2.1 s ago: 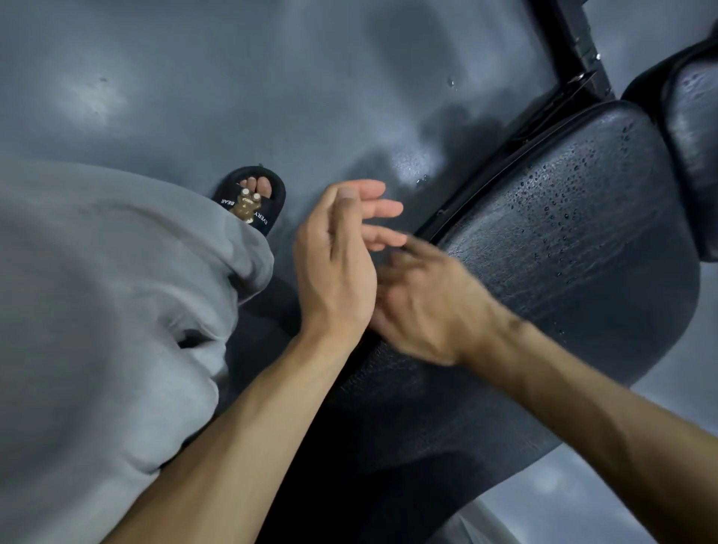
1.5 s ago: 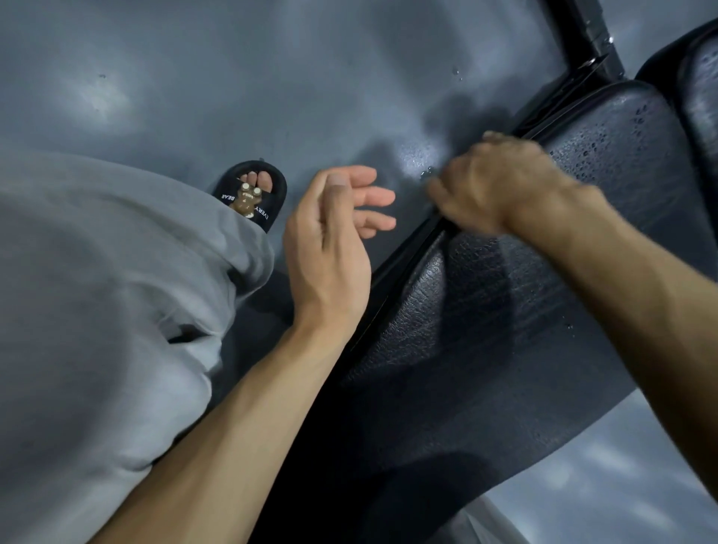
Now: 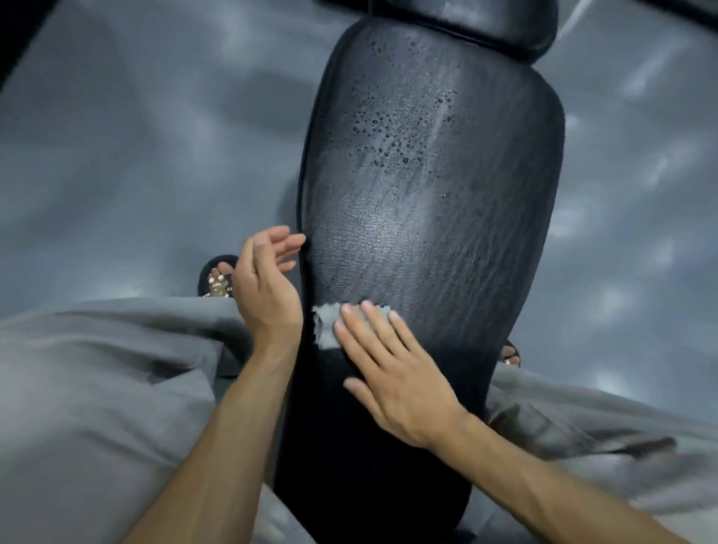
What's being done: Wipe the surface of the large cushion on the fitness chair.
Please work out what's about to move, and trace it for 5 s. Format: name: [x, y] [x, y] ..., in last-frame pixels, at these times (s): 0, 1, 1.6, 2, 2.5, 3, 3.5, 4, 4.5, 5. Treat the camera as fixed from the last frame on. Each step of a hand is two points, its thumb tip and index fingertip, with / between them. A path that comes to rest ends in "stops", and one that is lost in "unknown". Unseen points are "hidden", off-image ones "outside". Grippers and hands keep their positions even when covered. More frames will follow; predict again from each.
small grey cleaning cloth: [334, 323] [469, 308] [479, 286] [482, 287] [494, 277] [488, 267] [520, 263] [518, 260] [499, 246] [518, 262]
left hand: [259, 245]/[288, 235] [374, 312]/[388, 291] [380, 331]/[406, 294] [385, 329]/[406, 296] [387, 326]/[406, 296] [386, 328]/[407, 297] [382, 339]/[403, 309] [381, 341]/[396, 314] [372, 346]/[398, 313] [375, 326]/[387, 306]
right hand: [351, 377]/[346, 322] [451, 355]/[480, 312] [464, 328]/[492, 290] [455, 329]/[494, 292] [465, 315]/[504, 283] [466, 309]/[499, 272] [511, 267]/[525, 255] [515, 264]/[522, 262] [488, 253]/[498, 249] [505, 266]/[525, 255]

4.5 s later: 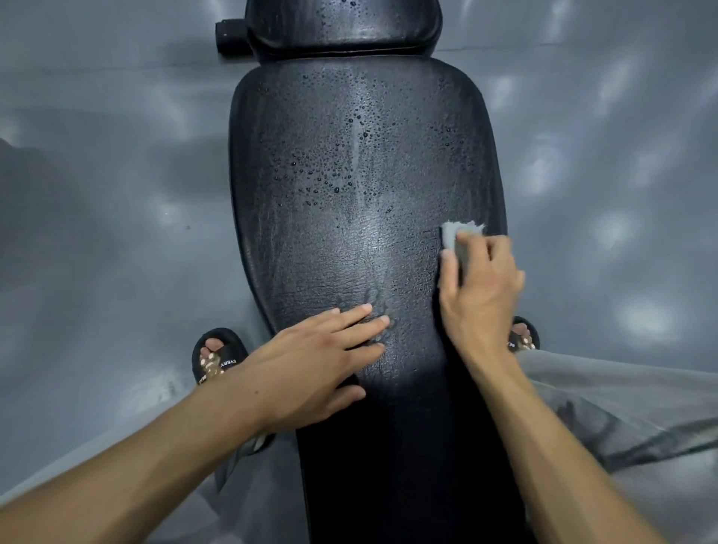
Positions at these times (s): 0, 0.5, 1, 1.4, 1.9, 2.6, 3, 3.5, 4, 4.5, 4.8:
small grey cleaning cloth: [461, 241] [486, 250] [502, 253] [374, 252] [374, 234] [335, 225] [404, 207] [421, 170] [383, 219] [489, 273] [480, 218]
left hand: [365, 391]/[383, 345] [354, 376]/[368, 343] [353, 378]/[354, 357] [356, 371]/[362, 345] [346, 388]/[369, 335] [346, 378]/[370, 330] [365, 353]/[376, 323] [393, 335]/[400, 319] [400, 319]/[406, 315] [428, 302]/[430, 299] [438, 287]/[448, 279]
right hand: [452, 253]/[461, 244] [474, 259]/[490, 241] [484, 260]/[509, 264] [376, 253]/[388, 263] [375, 240]/[388, 243] [341, 225]/[352, 222] [406, 211]/[424, 204] [422, 177]/[435, 172] [394, 220]/[397, 211] [502, 278]/[510, 267] [487, 222]/[502, 212]

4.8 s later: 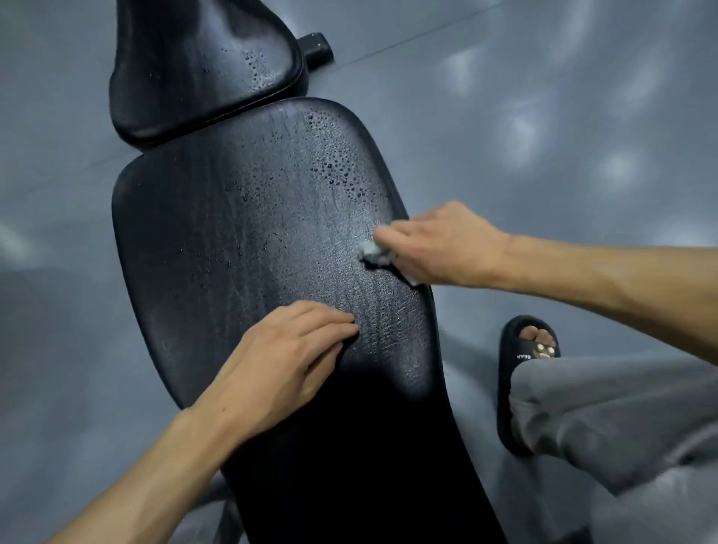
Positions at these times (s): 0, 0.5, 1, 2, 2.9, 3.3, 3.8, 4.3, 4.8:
small grey cleaning cloth: [377, 254] [400, 212] [450, 288] [414, 217] [392, 214] [402, 221] [389, 185] [388, 182] [398, 231]
left hand: [341, 346]/[356, 331] [375, 296]/[385, 263] [384, 274]/[383, 243] [390, 273]/[390, 239] [396, 266]/[377, 230] [396, 267]/[382, 231] [394, 269]/[381, 230] [394, 268]/[382, 230] [390, 271]/[382, 236]
right hand: [389, 254]/[395, 243] [415, 213]/[414, 206] [440, 293]/[456, 286] [419, 216]/[412, 208] [406, 203]/[391, 197] [418, 218]/[400, 205] [404, 187]/[389, 172] [403, 182]/[387, 169] [411, 217]/[393, 212]

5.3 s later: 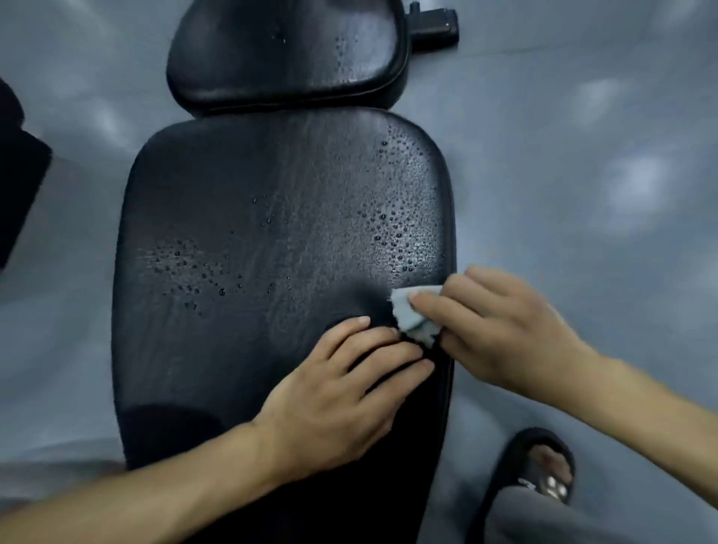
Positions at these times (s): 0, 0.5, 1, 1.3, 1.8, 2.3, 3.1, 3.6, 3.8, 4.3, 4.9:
small grey cleaning cloth: [415, 313] [395, 360] [376, 293] [383, 311] [393, 285] [407, 273] [412, 270] [332, 271] [440, 281] [381, 302] [398, 317]
left hand: [392, 385]/[419, 351] [343, 426]/[386, 388] [319, 430]/[366, 383] [293, 431]/[335, 389] [265, 432]/[305, 387] [251, 436]/[295, 384] [243, 440]/[283, 390] [239, 449]/[277, 402] [241, 445]/[282, 389] [235, 447]/[276, 395] [221, 454]/[263, 396]
right hand: [443, 304]/[425, 294] [410, 378]/[402, 356] [392, 298]/[390, 283] [405, 320]/[395, 305] [420, 307]/[405, 280] [416, 291]/[414, 280] [412, 259]/[421, 273] [328, 275]/[342, 274] [442, 271]/[458, 274] [367, 291]/[394, 297] [394, 310]/[414, 318]

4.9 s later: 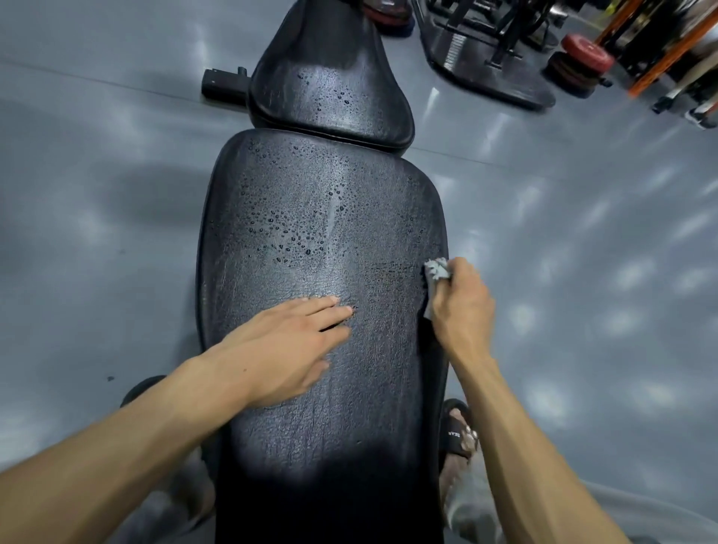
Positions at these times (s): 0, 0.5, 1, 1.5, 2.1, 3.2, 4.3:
small grey cleaning cloth: [435, 274] [399, 272] [295, 272] [256, 284] [316, 305] [174, 278] [196, 252]
left hand: [331, 360]/[353, 323] [297, 331]/[308, 300] [219, 277]/[221, 273] [198, 274]/[199, 278] [199, 272]/[185, 280] [105, 225]/[141, 220] [145, 208]/[170, 203]
right hand: [437, 267]/[442, 275] [398, 265]/[406, 270] [298, 273]/[306, 270] [260, 287]/[267, 280] [320, 298]/[321, 297] [187, 277]/[189, 272] [213, 251]/[204, 237]

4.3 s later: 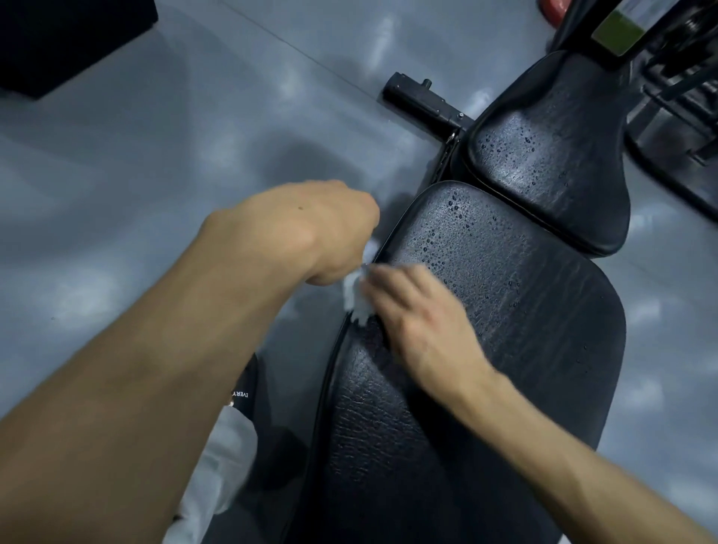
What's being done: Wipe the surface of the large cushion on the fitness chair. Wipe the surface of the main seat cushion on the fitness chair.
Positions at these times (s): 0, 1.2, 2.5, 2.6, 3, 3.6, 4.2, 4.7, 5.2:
small grey cleaning cloth: [359, 294] [412, 207] [479, 233] [532, 269] [587, 411] [610, 402] [641, 427] [626, 429] [577, 456]
left hand: [340, 237]/[356, 234] [363, 242]/[368, 248] [369, 207]/[380, 211] [422, 228]/[428, 232] [564, 366]/[533, 392] [599, 384]/[589, 410] [622, 473]/[646, 427] [637, 420]/[621, 410] [654, 411]/[633, 404]
right hand: [377, 302]/[371, 280] [434, 216]/[421, 193] [495, 252]/[476, 232] [540, 288]/[524, 280] [617, 390]/[570, 379] [648, 372]/[625, 370] [665, 383]/[637, 368] [625, 387]/[617, 382] [623, 419]/[597, 403]

